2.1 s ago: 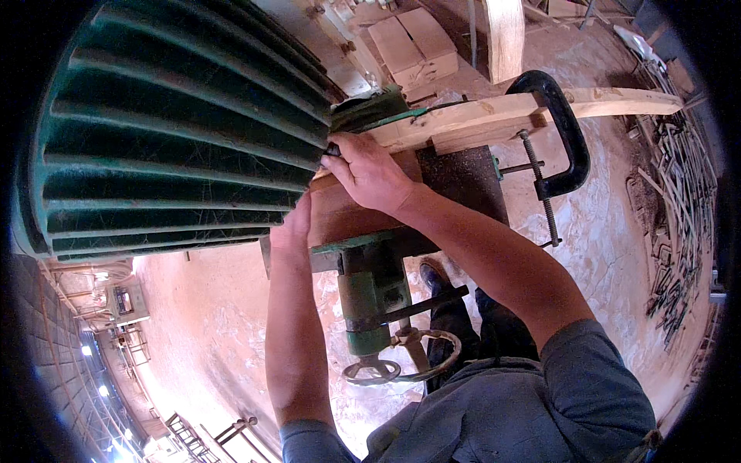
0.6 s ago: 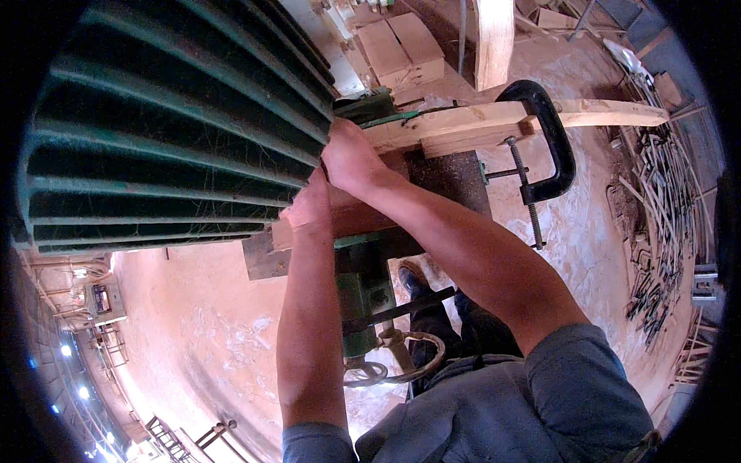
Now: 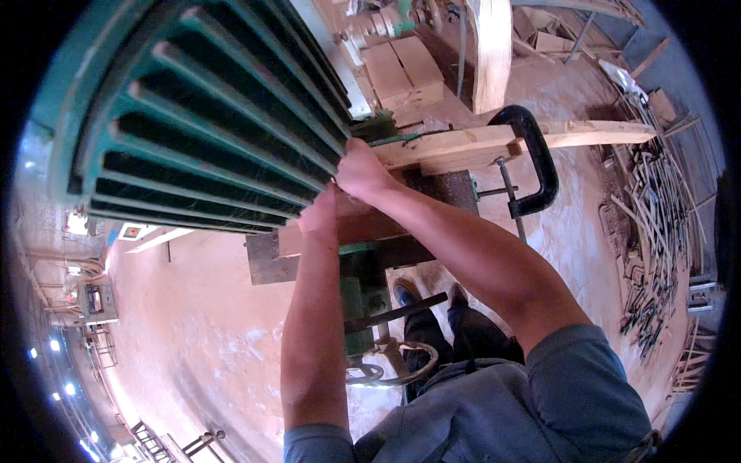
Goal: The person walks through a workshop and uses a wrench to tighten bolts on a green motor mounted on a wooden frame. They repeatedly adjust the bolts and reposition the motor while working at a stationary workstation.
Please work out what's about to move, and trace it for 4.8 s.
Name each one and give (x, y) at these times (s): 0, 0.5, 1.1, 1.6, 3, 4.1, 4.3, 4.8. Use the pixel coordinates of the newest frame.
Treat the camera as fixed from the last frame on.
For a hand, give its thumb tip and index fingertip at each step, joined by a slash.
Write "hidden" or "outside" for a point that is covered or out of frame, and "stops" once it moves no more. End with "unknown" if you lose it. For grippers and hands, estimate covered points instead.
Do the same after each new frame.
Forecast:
small metal wrench with cord: (339, 176) (340, 170) (345, 162) (340, 166) (331, 174) (340, 187) (338, 183) (351, 172)
left hand: (326, 163)/(310, 155) (301, 179)/(291, 164) (303, 178)/(295, 158) (305, 177)/(294, 155) (308, 174)/(297, 158) (316, 164)/(307, 153) stops
right hand: (331, 140)/(331, 154) (325, 145)/(327, 152) (337, 118)/(329, 143) (335, 174)/(335, 166) (327, 158)/(331, 151) (333, 146)/(333, 152) (333, 142)/(330, 151) (355, 125)/(348, 142)

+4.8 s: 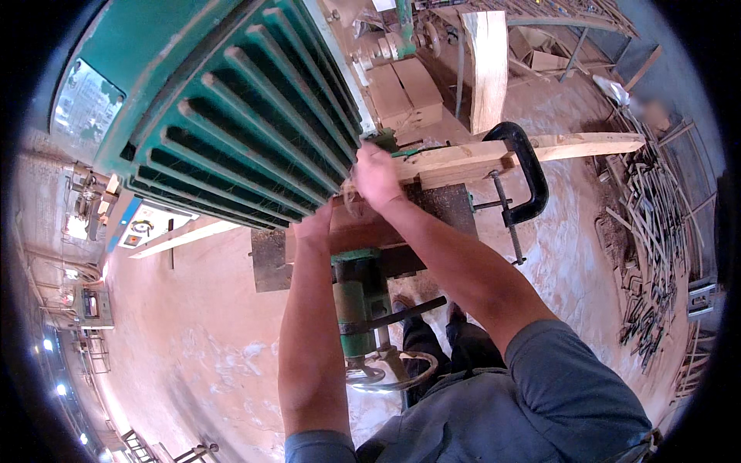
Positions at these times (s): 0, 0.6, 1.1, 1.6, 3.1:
small metal wrench with cord: (352, 185) (419, 182) (443, 173) (466, 170) (411, 20)
left hand: (321, 178)/(313, 170) (407, 238)/(397, 213) (439, 238)/(439, 225) (422, 250)/(422, 239) (364, 317)/(355, 289)
right hand: (356, 142)/(350, 158) (425, 153)/(422, 188) (465, 142)/(453, 179) (482, 142)/(470, 170) outside

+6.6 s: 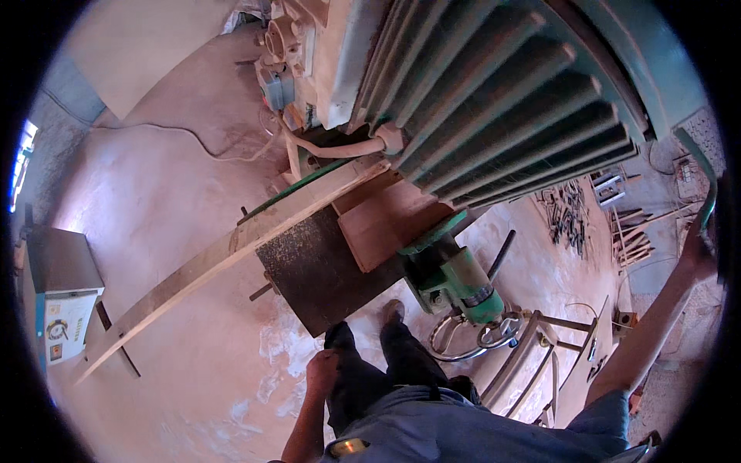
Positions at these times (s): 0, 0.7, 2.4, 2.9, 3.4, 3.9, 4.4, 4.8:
green finned electric motor: hidden (551, 107) (515, 91) (554, 17) hidden hidden hidden hidden
green machine lever handle: hidden (692, 229) (714, 176) hidden hidden hidden hidden hidden
left hand: (337, 360)/(337, 355) (320, 347)/(319, 349) (288, 351)/(290, 356) (271, 358)/(273, 363) (322, 355)/(317, 360) (447, 402)/(445, 397) outside outside

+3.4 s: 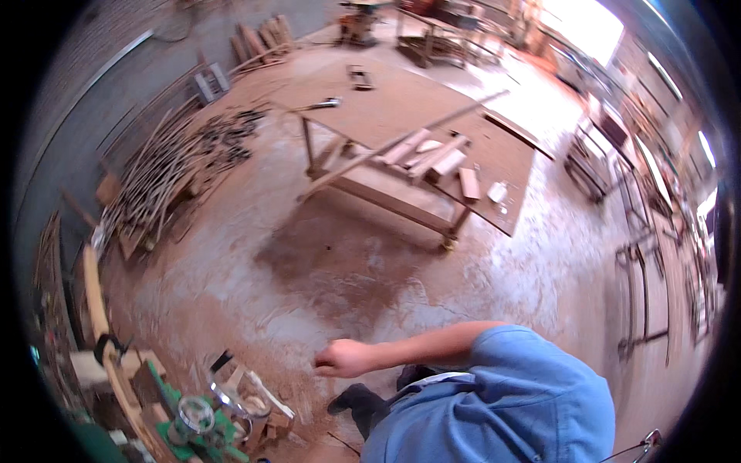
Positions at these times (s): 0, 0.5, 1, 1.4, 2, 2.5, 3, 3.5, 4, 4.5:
left hand: (332, 451)/(337, 455) (367, 330)/(364, 329) (541, 249)/(537, 246) (556, 203)/(550, 203) (532, 131)/(526, 127) (537, 150)/(534, 154) (518, 100)/(515, 102) (518, 86)/(516, 89) (504, 68)/(502, 70) (507, 49)/(505, 50)
right hand: (320, 372)/(324, 367) (537, 302)/(533, 309) (544, 379)/(541, 382) (607, 285)/(605, 288) (601, 243)/(600, 245) (582, 140)/(580, 142) (575, 145)/(574, 148) (560, 103)/(560, 105) (550, 89)/(549, 91) (542, 73)/(542, 75)

